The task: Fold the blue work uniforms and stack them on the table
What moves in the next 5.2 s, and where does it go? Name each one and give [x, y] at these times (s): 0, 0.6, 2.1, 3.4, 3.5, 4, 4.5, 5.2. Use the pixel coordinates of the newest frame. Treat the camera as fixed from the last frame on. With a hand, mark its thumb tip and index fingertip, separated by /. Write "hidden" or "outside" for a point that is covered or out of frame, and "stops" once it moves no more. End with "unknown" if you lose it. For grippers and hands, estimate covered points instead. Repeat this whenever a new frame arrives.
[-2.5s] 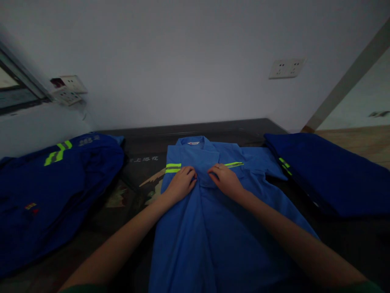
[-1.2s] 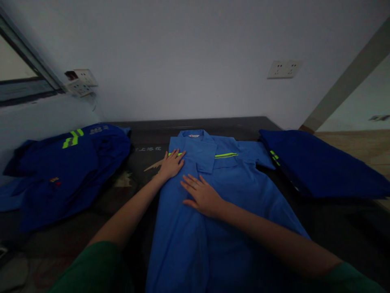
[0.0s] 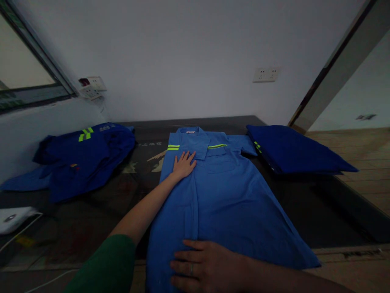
light blue work shirt: [210, 199] [209, 196] [211, 185] [195, 192] [194, 194] [194, 194] [194, 192] [191, 181]
left hand: [195, 161]/[194, 152] [194, 161]/[194, 152] [208, 126]/[209, 125] unknown
right hand: [185, 291]/[173, 281] outside/[178, 286] [260, 239]/[254, 217] [213, 283]/[196, 258] [215, 283]/[196, 256] [207, 287]/[196, 268] [215, 192]/[206, 193] [192, 153]/[191, 151]

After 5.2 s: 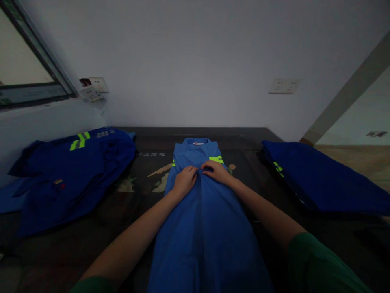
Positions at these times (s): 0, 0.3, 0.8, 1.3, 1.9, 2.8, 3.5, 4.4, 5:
light blue work shirt: [201, 210] [201, 211] [202, 213] [202, 214] [201, 215] [201, 216] [201, 215] [200, 214] [200, 199]
left hand: [196, 174]/[199, 172] [198, 175]/[200, 171] [200, 174]/[199, 175] [198, 173]/[199, 175] [199, 174]/[198, 177] [195, 179]/[197, 176] [197, 176]/[202, 174] [208, 174]/[209, 168] [205, 173]/[209, 169]
right hand: [203, 173]/[201, 171] [203, 170]/[202, 170] [206, 173]/[203, 171] [204, 177]/[203, 176] [201, 174]/[202, 173] [203, 183]/[199, 174] [207, 180]/[203, 179] [218, 161]/[214, 160] [216, 146]/[217, 146]

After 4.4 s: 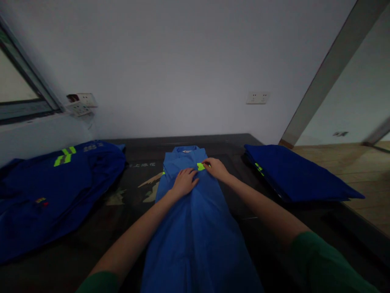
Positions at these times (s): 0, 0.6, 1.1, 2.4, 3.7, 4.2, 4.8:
light blue work shirt: [191, 218] [191, 205] [190, 207] [190, 210] [192, 225] [196, 252] [202, 262]
left hand: [197, 179]/[198, 173] [194, 178]/[198, 174] [193, 178]/[196, 176] [181, 171]/[185, 170] [181, 174]/[182, 167] [189, 222]/[203, 217] outside
right hand: [205, 166]/[202, 166] [204, 153]/[205, 153] [202, 150]/[203, 149] [186, 174]/[185, 167] [183, 175]/[180, 165] outside outside

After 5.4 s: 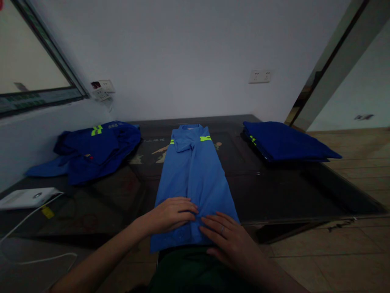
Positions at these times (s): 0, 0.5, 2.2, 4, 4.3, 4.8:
light blue work shirt: [193, 181] [194, 180] [196, 172] [195, 172] [196, 178] [197, 180]
left hand: [189, 220]/[198, 222] [160, 253]/[180, 221] [178, 138]/[178, 141] [162, 184]/[165, 178] [189, 154]/[192, 147] [181, 151]/[177, 147]
right hand: [209, 245]/[200, 227] [241, 221]/[218, 215] unknown

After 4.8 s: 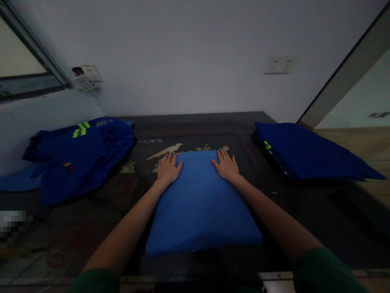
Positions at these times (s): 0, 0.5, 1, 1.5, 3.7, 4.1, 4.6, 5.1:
light blue work shirt: [201, 198] [200, 201] [200, 207] [198, 204] [344, 135] [326, 146] [321, 147] [321, 143]
left hand: [182, 161]/[177, 154] [203, 205]/[204, 186] [182, 212]/[184, 193] [186, 238]/[195, 214] [292, 121]/[295, 121] [277, 136]/[273, 132] [276, 140]/[276, 133] [314, 178]/[321, 168]
right hand: [212, 159]/[219, 151] [204, 199]/[202, 184] [228, 203]/[226, 187] [220, 231]/[218, 206] [383, 137]/[371, 133] [368, 162]/[363, 151] [369, 162]/[361, 158] [319, 157]/[317, 151]

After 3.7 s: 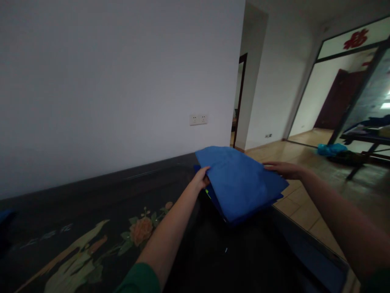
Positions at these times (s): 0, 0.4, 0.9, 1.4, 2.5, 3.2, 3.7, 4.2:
light blue work shirt: [241, 179] [238, 187] [236, 188] [232, 187] [199, 209] stops
dark blue jacket with reflective stripes: [5, 228] [5, 228] [5, 228] [5, 228] hidden hidden outside outside
left hand: [211, 168]/[213, 167] [209, 179]/[207, 175] [209, 185]/[208, 176] [244, 221]/[245, 205] unknown
right hand: [264, 169]/[259, 165] [268, 189]/[263, 177] [270, 186]/[265, 182] [242, 192]/[240, 185] outside/[155, 291] outside/[154, 288] [195, 247]/[190, 230] [200, 262]/[187, 248]

